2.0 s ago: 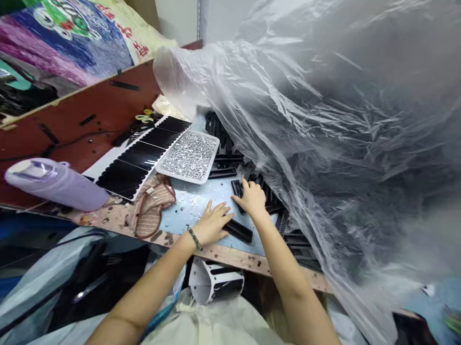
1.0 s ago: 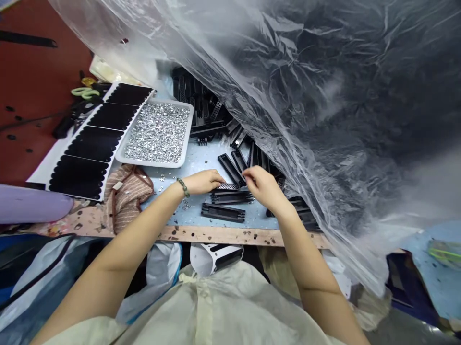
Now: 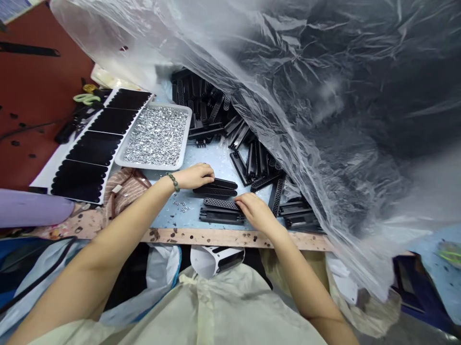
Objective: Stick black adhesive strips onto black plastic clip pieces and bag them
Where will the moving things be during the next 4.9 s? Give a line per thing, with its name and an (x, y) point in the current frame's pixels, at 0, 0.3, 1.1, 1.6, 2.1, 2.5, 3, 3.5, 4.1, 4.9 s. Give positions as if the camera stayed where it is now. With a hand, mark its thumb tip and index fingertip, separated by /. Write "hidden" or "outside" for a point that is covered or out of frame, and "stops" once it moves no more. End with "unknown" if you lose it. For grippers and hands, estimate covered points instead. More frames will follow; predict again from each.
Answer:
black patterned plastic clip: (222, 216) (222, 216) (225, 216) (222, 224) stops
black patterned plastic clip: (221, 204) (225, 205) (224, 203) (223, 204) (221, 208) (220, 208) (222, 217) stops
black patterned plastic clip: (215, 192) (217, 191) (216, 191) (216, 191) (227, 191) (223, 195) (221, 209) (219, 205) (222, 208) (225, 209)
black patterned plastic clip: (220, 183) (221, 184) (216, 185) (216, 185) (228, 183) (224, 187) (225, 198) (220, 196) (220, 200) (225, 202)
black patterned plastic clip: (240, 168) (240, 168) (240, 168) (240, 168) (240, 168) (240, 168) (235, 161) (220, 186) (214, 190) (222, 196)
left hand: (214, 180)/(213, 182) (213, 180)/(213, 183) (204, 218)/(205, 218) (203, 214)/(205, 210) (222, 189)/(230, 181) (218, 200)/(224, 176) (218, 192)/(222, 181) (196, 191)/(200, 184) (197, 200)/(202, 198) (215, 232)/(213, 188)
right hand: (239, 203)/(234, 203) (256, 193)/(250, 193) (244, 207)/(239, 201) (244, 209)/(239, 203) (253, 186)/(249, 189) (229, 200)/(225, 182) (236, 165)/(235, 165) (224, 189)/(221, 181) (219, 189)/(214, 184) (229, 231)/(235, 195)

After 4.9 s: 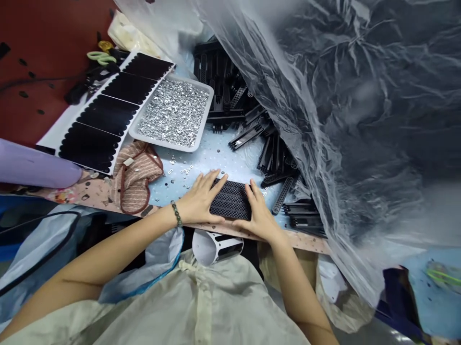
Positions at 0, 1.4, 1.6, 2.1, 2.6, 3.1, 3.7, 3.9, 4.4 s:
black patterned plastic clip: (233, 186) (238, 182) (235, 183) (236, 182) (244, 186) stops
left hand: (222, 220)/(227, 176) (234, 183)/(237, 176) (234, 187)/(239, 180) (230, 190)/(234, 172) (175, 130)/(176, 126) (172, 122)/(177, 121) (232, 181)/(240, 177) (236, 181)/(247, 184) (240, 192)/(240, 191)
right hand: (236, 221)/(247, 186) (234, 220)/(248, 183) (231, 215)/(245, 185) (252, 201)/(266, 180) (179, 127)/(180, 125) (186, 124)/(184, 126) (238, 192)/(236, 186) (243, 193)/(241, 195) (253, 189)/(247, 188)

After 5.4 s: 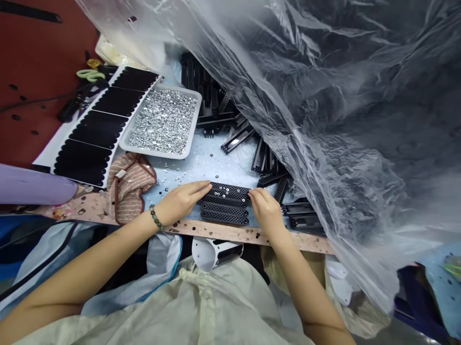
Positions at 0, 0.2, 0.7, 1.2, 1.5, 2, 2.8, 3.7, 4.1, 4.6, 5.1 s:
black patterned plastic clip: (230, 189) (230, 188) (231, 189) (229, 188) (219, 188) (216, 189) (218, 188) (230, 187) stops
left hand: (196, 194)/(213, 188) (194, 193)/(213, 185) (202, 192)/(215, 184) (211, 186)/(211, 182) (213, 184)/(216, 181) (209, 185)/(214, 184) (205, 188)/(214, 184) (183, 182)/(192, 176) (185, 182)/(185, 184) (205, 195)/(207, 196) (200, 205)/(210, 196)
right hand: (252, 196)/(248, 193) (253, 201)/(247, 194) (252, 196)/(248, 195) (250, 191)/(247, 193) (224, 189)/(217, 186) (212, 187)/(211, 187) (212, 188)/(211, 190) (230, 187)/(222, 182) (228, 195)/(226, 195) (228, 196)/(228, 198) (250, 199)/(244, 196)

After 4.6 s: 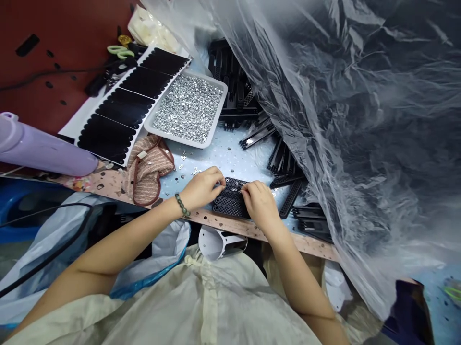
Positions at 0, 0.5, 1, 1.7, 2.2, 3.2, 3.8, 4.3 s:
left hand: (221, 186)/(223, 188) (216, 196)/(226, 188) (218, 199)/(228, 190) (220, 199)/(228, 191) (234, 214)/(234, 185) (222, 196)/(227, 195) (211, 204)/(219, 194) (227, 195)/(233, 190)
right hand: (243, 190)/(242, 193) (266, 196)/(260, 192) (265, 198)/(260, 197) (267, 195)/(262, 198) (270, 201)/(262, 194) (261, 208)/(255, 203) (259, 208)/(254, 202) (254, 201)/(249, 196)

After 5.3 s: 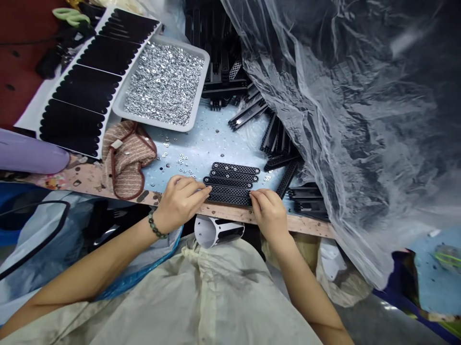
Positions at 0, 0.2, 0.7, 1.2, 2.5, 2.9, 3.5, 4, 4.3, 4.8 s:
left hand: (204, 195)/(211, 191) (198, 200)/(209, 192) (202, 204)/(211, 192) (199, 203)/(212, 192) (206, 195)/(210, 191) (213, 188)/(219, 181) (231, 175)/(229, 176) (211, 195)/(212, 195) (203, 205)/(213, 202) (198, 213)/(211, 202)
right hand: (253, 197)/(250, 194) (253, 199)/(248, 196) (255, 201)/(249, 197) (255, 205)/(247, 198) (247, 205)/(250, 200) (245, 202)/(251, 196) (257, 188)/(250, 186) (257, 208)/(252, 202) stops

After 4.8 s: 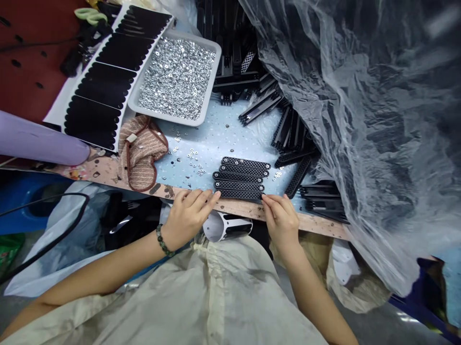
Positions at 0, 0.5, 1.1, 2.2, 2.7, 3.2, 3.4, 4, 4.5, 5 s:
curled white backing sheet with black strips: (227, 226) (227, 226) (227, 226) (227, 226) (227, 226) (212, 235) (220, 239) (228, 235) (222, 229) (222, 229)
black adhesive strip: hidden hidden hidden hidden hidden hidden hidden (228, 222) (230, 194) (229, 193)
left hand: (207, 206)/(220, 196) (246, 222)/(249, 194) (243, 219)/(248, 194) (247, 219)/(248, 194) (238, 287)/(257, 257) outside/(209, 316) (212, 241)/(212, 236) (216, 228)/(217, 233) (212, 201)/(214, 189) (218, 194)/(221, 187)
right hand: (266, 204)/(260, 198) (266, 206)/(260, 197) (272, 204)/(262, 198) (239, 167)/(230, 162) (189, 102)/(190, 96) (224, 266)/(220, 246) (242, 247)/(241, 237) (249, 230)/(240, 224) (228, 197)/(226, 193) (225, 194)/(224, 192)

